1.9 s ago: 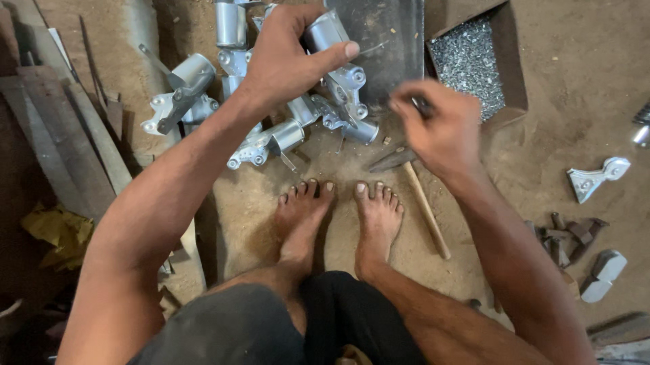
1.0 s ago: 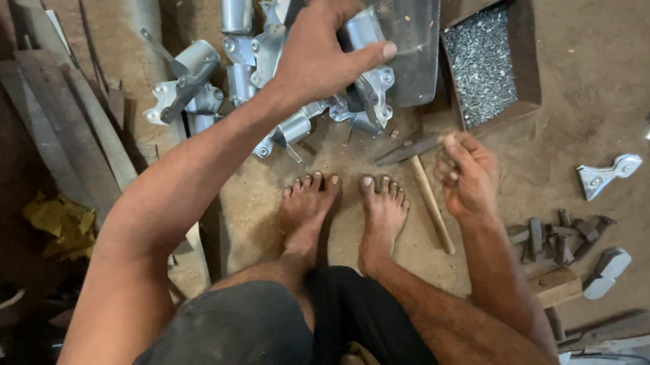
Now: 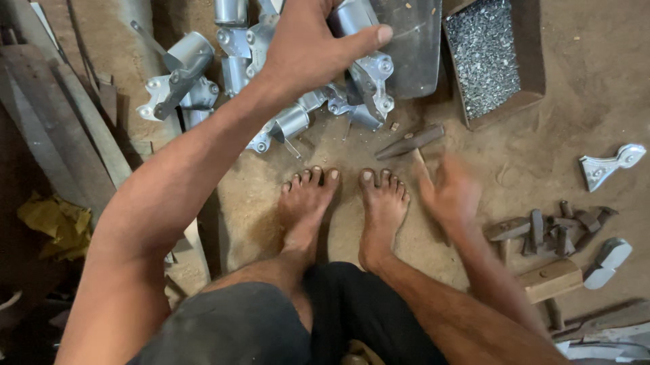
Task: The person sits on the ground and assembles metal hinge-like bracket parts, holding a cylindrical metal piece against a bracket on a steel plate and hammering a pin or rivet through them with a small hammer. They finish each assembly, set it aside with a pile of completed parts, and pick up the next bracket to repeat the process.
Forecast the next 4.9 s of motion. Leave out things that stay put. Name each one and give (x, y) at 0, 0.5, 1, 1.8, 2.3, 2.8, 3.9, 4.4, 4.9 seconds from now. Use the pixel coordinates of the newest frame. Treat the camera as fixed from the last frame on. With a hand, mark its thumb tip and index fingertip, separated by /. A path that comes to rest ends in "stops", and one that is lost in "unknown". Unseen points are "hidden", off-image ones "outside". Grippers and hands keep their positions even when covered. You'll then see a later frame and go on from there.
wooden-handled hammer: (420, 162) (457, 145) (444, 114) (500, 144) (442, 156) (425, 163) (425, 163) (452, 160) (436, 95)
silver bracket with cylinder: (366, 53) (369, 50) (367, 48) (364, 17) (364, 20) hidden hidden hidden hidden
silver bracket with cylinder: (232, 10) (232, 10) (232, 10) (232, 10) (232, 10) (232, 10) outside (370, 29) (377, 40)
left hand: (383, 34)/(368, 23) (393, 31)/(376, 5) (384, 33)/outside outside outside/(355, 2) outside (350, 1)/outside (347, 48)/(350, 34) (349, 66)/(352, 47)
right hand: (421, 171)/(436, 163) (461, 200)/(464, 196) (453, 168)/(458, 176) (462, 179)/(461, 185) (438, 178)/(451, 184) (458, 166)/(458, 152) (426, 137)/(438, 124) (450, 204)/(460, 197) (449, 161)/(457, 170)

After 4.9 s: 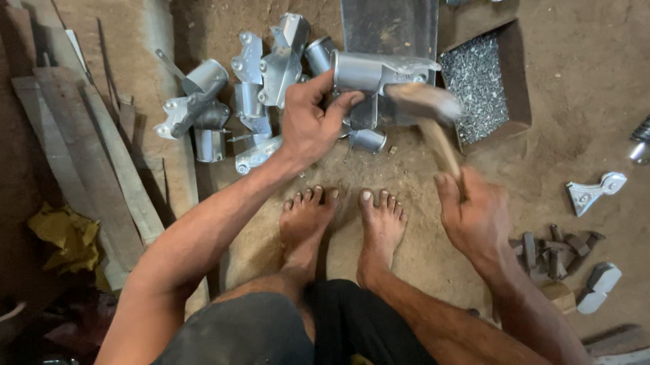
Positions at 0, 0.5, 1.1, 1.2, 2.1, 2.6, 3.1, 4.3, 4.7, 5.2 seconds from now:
wooden-handled hammer: (433, 124) (453, 143) (441, 127) (468, 162) (427, 135) (417, 195) (417, 195) (464, 159) (487, 151) (444, 108)
silver bracket with cylinder: (380, 74) (380, 76) (379, 75) (379, 76) (375, 62) (363, 58) (357, 55) (364, 70) stops
left hand: (354, 96)/(358, 79) (357, 98)/(360, 81) (355, 95)/(358, 79) (355, 95)/(358, 80) (351, 79)/(354, 64) (344, 74)/(346, 65) (344, 63)/(344, 57) (347, 83)/(347, 71) stops
right hand: (446, 184)/(453, 193) (449, 189)/(455, 196) (447, 188)/(455, 190) (450, 192)/(457, 181) (427, 182)/(437, 182) (465, 189)/(465, 183) (428, 118)/(432, 107) (461, 218)/(470, 215) (468, 190)/(467, 193) (457, 185)/(459, 190)

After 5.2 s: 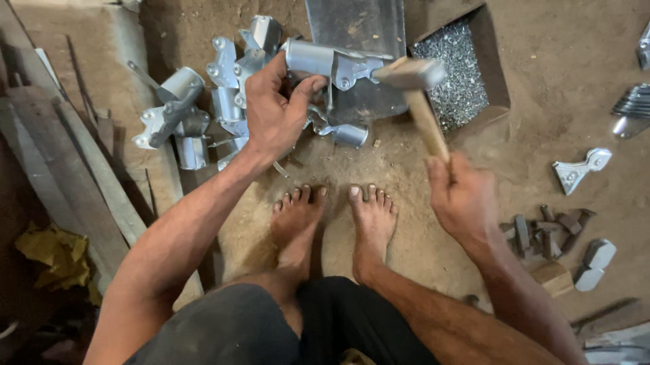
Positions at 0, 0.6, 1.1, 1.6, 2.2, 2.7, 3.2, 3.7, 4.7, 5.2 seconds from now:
wooden-handled hammer: (417, 97) (520, 187) (400, 185) (400, 185) (400, 185) (408, 179) (431, 136) (428, 136) (427, 132) (408, 100)
silver bracket with cylinder: (332, 65) (333, 63) (345, 14) (317, 30) (328, 47) (327, 45) stops
left hand: (317, 78)/(315, 68) (317, 76)/(314, 67) outside (326, 5)/(312, 1) (329, 29)/(316, 28) (325, 26)/(313, 29) (324, 28)/(313, 31) (326, 28)/(313, 31) (321, 23)/(309, 29) (331, 26)/(317, 24)
right hand: (437, 172)/(441, 177) (438, 164)/(441, 165) (453, 177)/(451, 170) (363, 104)/(369, 94) (407, 170)/(416, 162) (423, 219)/(431, 202) (437, 183)/(443, 197) (434, 183)/(439, 192) (433, 181)/(439, 185) (426, 164)/(430, 171)

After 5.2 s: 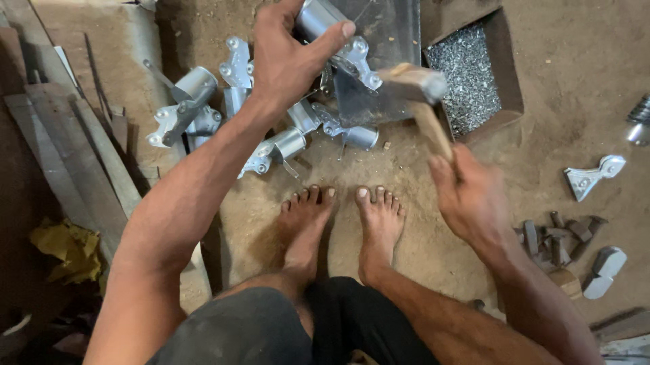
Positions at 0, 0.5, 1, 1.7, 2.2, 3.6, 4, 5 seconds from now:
wooden-handled hammer: (421, 103) (462, 158) (422, 127) (415, 188) (415, 188) (445, 131) (564, 259) (405, 199)
silver bracket with cylinder: (340, 43) (342, 44) (344, 38) (343, 79) (340, 76) (354, 74) (348, 56) hidden
left hand: (347, 28)/(333, 25) (348, 27)/(333, 25) (349, 25)/(334, 18) (351, 52)/(330, 64) (346, 45)/(330, 61) (368, 49)/(341, 58) (363, 27)/(339, 32) (298, 20)/(283, 6)
right hand: (438, 168)/(441, 175) (456, 185)/(469, 170) (426, 171)/(433, 175) (412, 139)/(420, 131) (426, 154)/(427, 146) (450, 178)/(462, 171) (457, 201)/(460, 187) (422, 187)/(423, 185)

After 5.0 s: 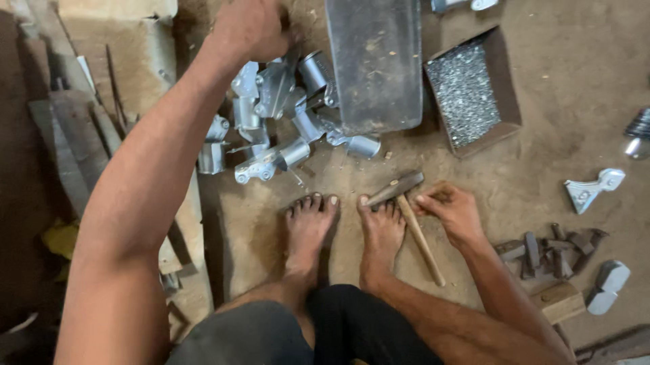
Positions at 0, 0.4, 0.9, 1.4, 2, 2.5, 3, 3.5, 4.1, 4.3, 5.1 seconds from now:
wooden-handled hammer: (405, 207) (405, 207) (405, 206) (443, 182) (457, 164) (471, 186) (431, 181) (421, 188) (421, 188) (421, 188) (436, 195)
silver bracket with cylinder: (276, 87) (279, 10) (364, 38) (358, 82) (362, 88) (356, 71) (354, 70) (350, 68) (341, 61) (341, 64) (350, 82)
left hand: (306, 35)/(291, 22) (272, 4)/(263, 4) (342, 56)/(345, 45) (338, 93)/(342, 92) (339, 105)/(335, 105) (333, 85)/(334, 78) (329, 85)/(331, 81) (342, 82)/(340, 75) (331, 75)/(330, 71) (330, 79)/(330, 75) (334, 97)/(333, 86)
right hand: (422, 196)/(424, 194) (388, 137)/(399, 130) (409, 219)/(422, 208) (446, 224)/(453, 214) (439, 188)/(444, 196) (448, 221)/(457, 204) (431, 200)/(440, 199) (446, 171)/(451, 164) (394, 91)/(391, 81) (451, 122)/(444, 132) (454, 241)/(466, 226)

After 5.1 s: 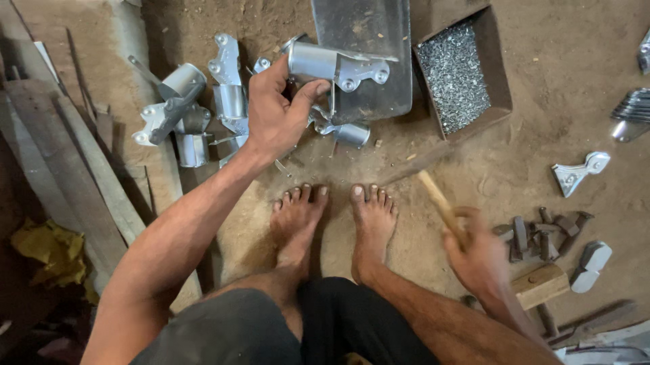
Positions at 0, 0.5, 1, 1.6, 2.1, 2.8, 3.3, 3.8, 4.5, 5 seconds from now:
wooden-handled hammer: (427, 182) (444, 111) (491, 174) (426, 165) (399, 180) (399, 180) (428, 156) (452, 158) (469, 173) (409, 146)
silver bracket with cylinder: (336, 66) (335, 65) (336, 63) (336, 57) (337, 30) (335, 46) stops
left hand: (321, 83)/(319, 71) (323, 80)/(319, 64) (322, 79)/(319, 63) (323, 66)/(319, 57) (342, 0)/outside (340, 21)/(325, 16) (348, 27)/(329, 20) stops
right hand: (446, 229)/(457, 213) (453, 179)/(459, 186) (463, 203)/(478, 189) (429, 192)/(438, 199) (431, 171)/(436, 165) (406, 188)/(417, 176) (439, 209)/(447, 197) (439, 183)/(438, 182) (437, 187)/(443, 177) (415, 178)/(425, 181)

